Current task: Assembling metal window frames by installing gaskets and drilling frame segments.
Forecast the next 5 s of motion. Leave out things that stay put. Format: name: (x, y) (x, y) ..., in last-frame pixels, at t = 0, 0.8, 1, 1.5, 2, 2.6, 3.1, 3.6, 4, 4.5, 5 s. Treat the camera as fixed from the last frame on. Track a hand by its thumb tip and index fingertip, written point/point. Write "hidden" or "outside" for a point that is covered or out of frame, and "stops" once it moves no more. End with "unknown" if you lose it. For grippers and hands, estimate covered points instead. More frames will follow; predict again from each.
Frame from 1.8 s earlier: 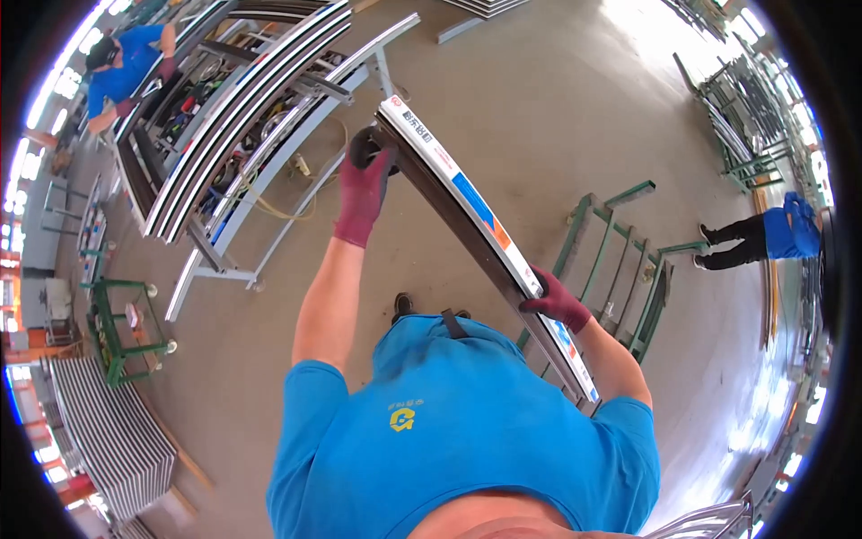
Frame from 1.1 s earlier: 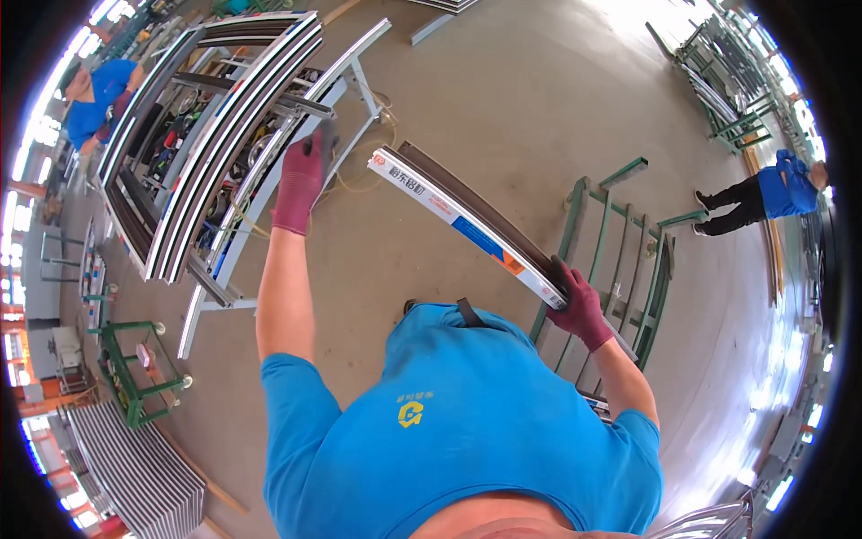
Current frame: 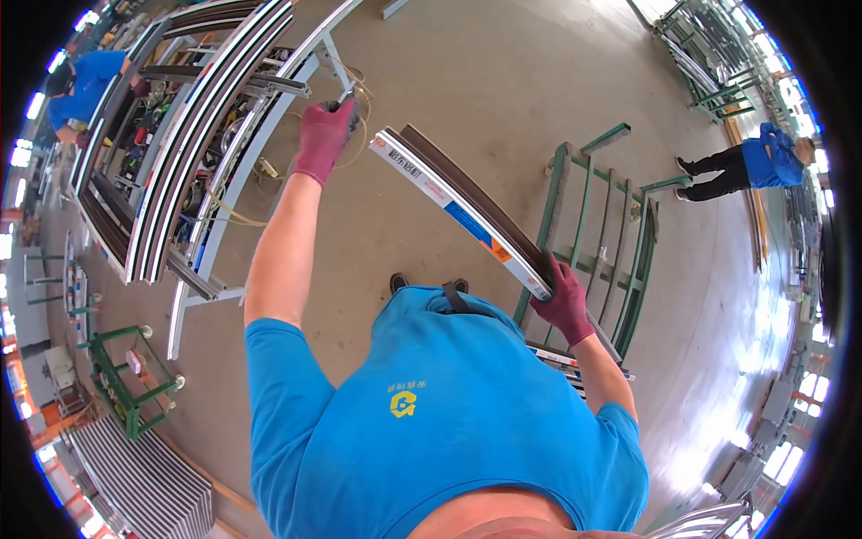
brown aluminium bar with white printed film: (531, 269) (527, 273) (523, 269) (520, 268) (525, 272) (527, 275) (529, 278) (527, 277) (519, 271) (512, 270) (490, 258)
left hand: (356, 108)/(356, 111) (378, 148)/(368, 140) (388, 152)/(375, 144) (367, 146)/(358, 139) (356, 156)/(354, 160) (366, 163)/(356, 156) (368, 163)/(360, 155) (397, 178)/(388, 169) (384, 173)/(364, 158) (353, 165)/(341, 151) (443, 254)/(456, 218)
right hand: (536, 298)/(548, 251) (532, 300)/(546, 255) (529, 298)/(543, 253) (525, 296)/(537, 246) (530, 299)/(541, 251) (531, 301)/(543, 255) (534, 301)/(548, 260) (531, 304)/(544, 259) (523, 297)/(535, 249) (525, 295)/(534, 247) (477, 273)/(474, 223)

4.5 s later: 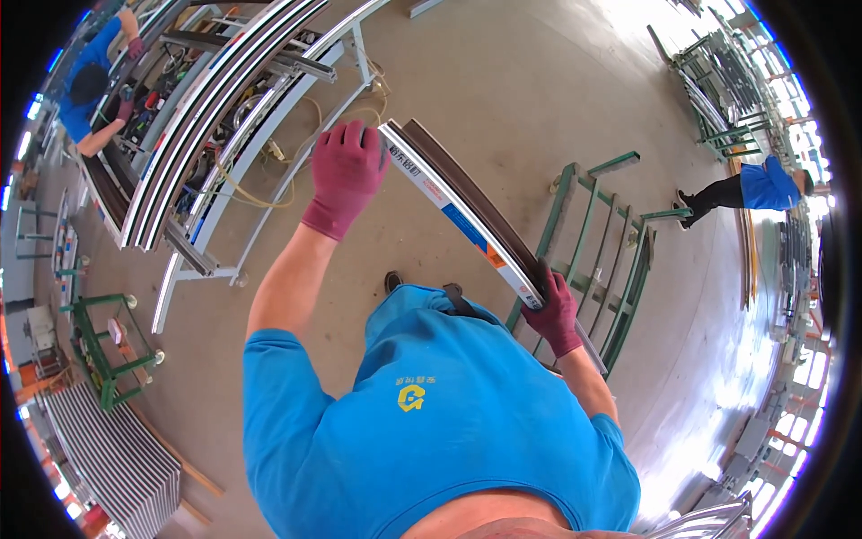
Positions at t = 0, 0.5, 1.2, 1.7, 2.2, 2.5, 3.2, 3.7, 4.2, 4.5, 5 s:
brown aluminium bar with white printed film: (525, 279) (502, 265) (461, 242) (404, 258) (350, 262) (369, 258) (363, 277) (363, 271) (361, 267) (359, 267) (329, 249)
left hand: (384, 153)/(375, 137) (456, 256)/(474, 222) (441, 263)/(441, 222) (399, 274)/(390, 241) (356, 280)/(353, 248) (368, 275)/(369, 244) (367, 295)/(365, 263) (366, 288)/(362, 256) (365, 285)/(357, 254) (364, 287)/(353, 256) (343, 272)/(322, 242)
right hand: (529, 305)/(544, 259) (486, 278)/(491, 229) (483, 251)/(492, 230) (557, 222)/(559, 218) (580, 201)/(578, 193) (537, 186)/(535, 157) (541, 156)/(532, 163) (534, 178)/(540, 159) (508, 173)/(514, 162) (487, 163)/(498, 151) (371, 233)/(357, 206)

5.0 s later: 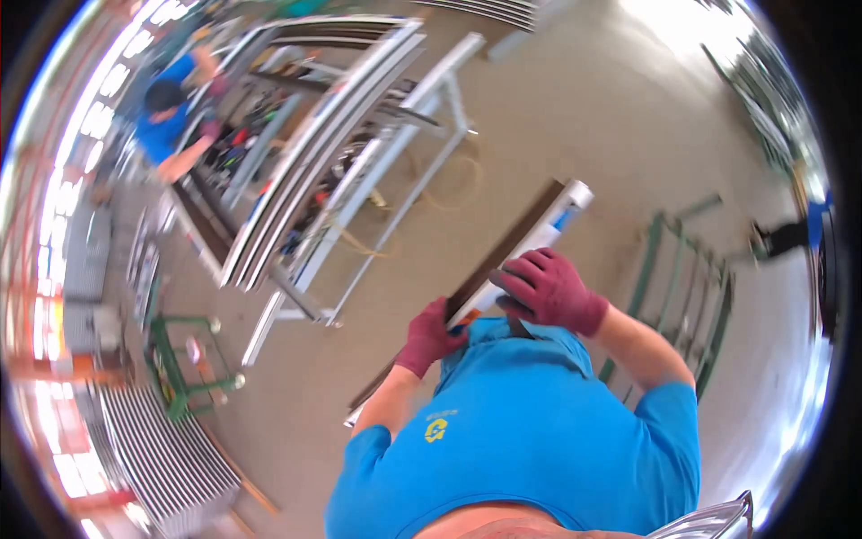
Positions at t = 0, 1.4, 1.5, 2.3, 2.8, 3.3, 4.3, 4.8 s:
brown aluminium bar with white printed film: (458, 310) (254, 135) (243, 138) (223, 149) (216, 164) (227, 157) (246, 145) (236, 136)
rectangular aluminium window frame: (256, 135) (256, 135) (246, 130) (239, 141) (236, 147) (253, 136) (272, 132) (262, 137)
left hand: (463, 330)/(442, 299) (297, 186)/(293, 188) (284, 188)/(279, 188) (262, 182)/(264, 183) (246, 206)/(254, 206) (243, 189)/(262, 191) (287, 166)/(289, 181) (262, 158)/(284, 161)
right hand: (509, 300)/(500, 275) (261, 138)/(270, 139) (250, 147)/(259, 146) (230, 162)/(241, 163) (293, 129)/(296, 123) (322, 116)/(316, 107) (310, 124)/(320, 115) (335, 108)/(331, 102)

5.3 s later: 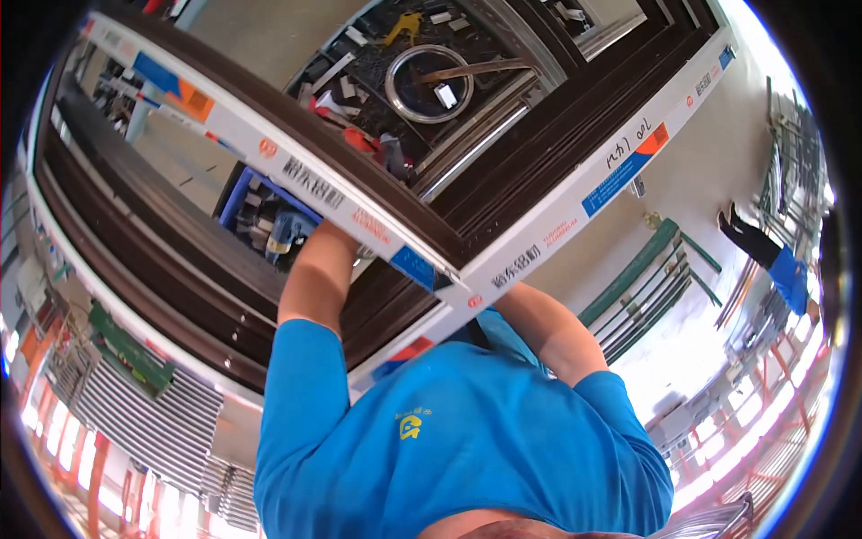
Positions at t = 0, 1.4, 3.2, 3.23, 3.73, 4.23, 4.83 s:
pneumatic screwdriver with yellow hose: hidden hidden (561, 282) (562, 288) (560, 378) (558, 371) (546, 360)
long blue screw: hidden hidden (284, 274) (284, 274) (488, 367) (488, 355) (478, 343)
left hand: (389, 154)/(382, 153) (389, 124)/(376, 131) (258, 262)/(254, 242) (284, 283)/(279, 264) (473, 372)/(484, 368) (467, 365)/(482, 357) (459, 355)/(468, 345)

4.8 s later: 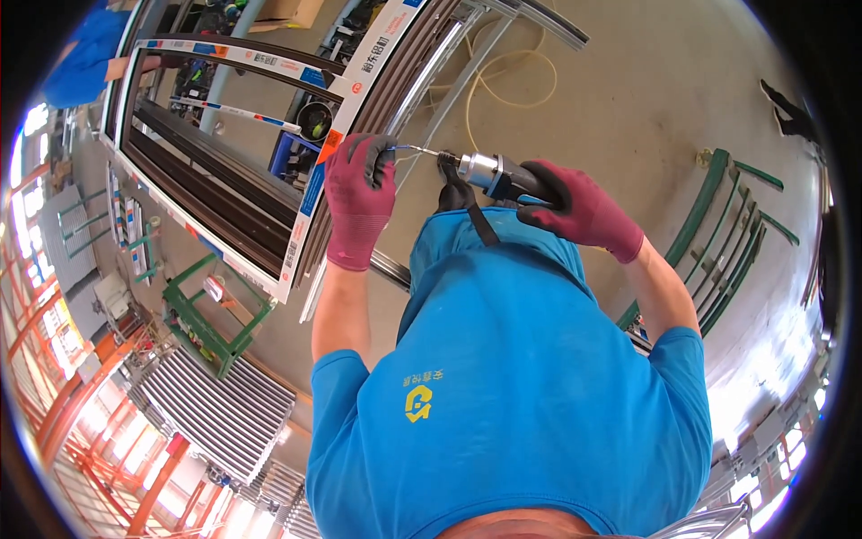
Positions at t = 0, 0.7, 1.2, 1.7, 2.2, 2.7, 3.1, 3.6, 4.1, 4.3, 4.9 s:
pneumatic screwdriver with yellow hose: (505, 179) (488, 169) (525, 126) (476, 149) (466, 150) (463, 147) (460, 145) (456, 137) (446, 130) stops
long blue screw: (403, 147) hidden hidden (383, 100) (384, 102) (381, 98) (383, 97) (380, 93) (375, 93) stops
left hand: (390, 163)/(387, 143) (386, 140)/(387, 119) (315, 134)/(310, 118) (308, 57)/(323, 75) (311, 54)/(321, 69) (312, 55)/(318, 70) (310, 54)/(323, 72) (306, 57)/(318, 78) (305, 59)/(316, 82) (309, 58)/(320, 80) (320, 57)/(327, 83)
right hand: (530, 217)/(526, 176) (508, 209)/(510, 168) (528, 169)/(531, 129) (491, 185)/(499, 146) (484, 185)/(490, 149) (480, 185)/(487, 150) (476, 182)/(485, 151) (468, 172)/(480, 147) (461, 165)/(474, 135) (460, 164)/(472, 133) (460, 166)/(470, 128)

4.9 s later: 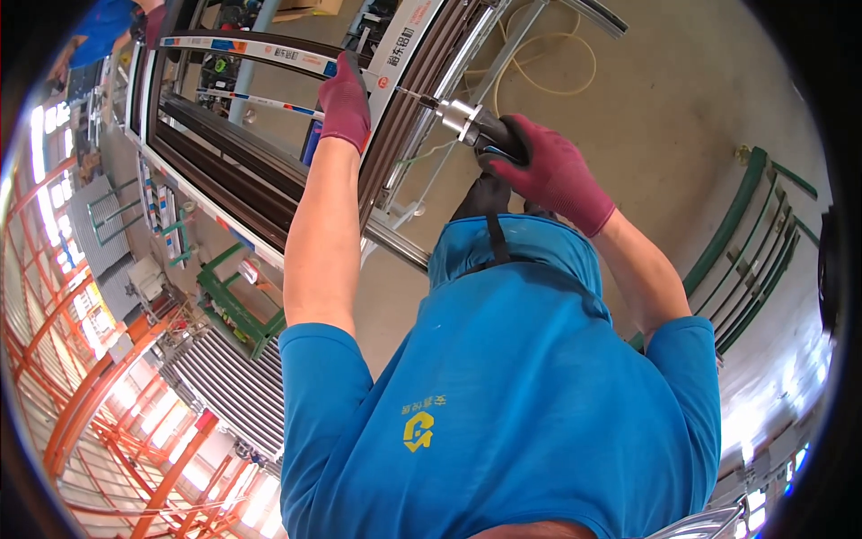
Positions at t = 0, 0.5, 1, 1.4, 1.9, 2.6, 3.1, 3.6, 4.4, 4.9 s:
pneumatic screwdriver with yellow hose: (481, 129) (484, 131) (492, 129) (487, 125) (488, 126) (497, 130) (506, 134) (499, 134) (501, 134) (525, 165)
long blue screw: (400, 89) (406, 90) stops
long blue screw: hidden hidden hidden hidden hidden hidden hidden hidden (396, 133) (420, 120)
left hand: (344, 50)/(354, 74) (349, 50)/(362, 72) (352, 50)/(364, 72) (355, 48)/(367, 74) (356, 46)/(364, 74) (351, 46)/(363, 72) (354, 42)/(369, 71) (322, 56)/(350, 63) (387, 132)/(386, 121) (408, 118)/(410, 112)
right hand: (495, 166)/(505, 125) (522, 141)/(523, 126) (536, 141)/(523, 144) (497, 162)/(513, 123) (496, 156)/(511, 129) (512, 156)/(521, 142) (531, 124)/(532, 149) (519, 179)/(526, 143) (520, 173)/(527, 151) (543, 203)/(547, 181)

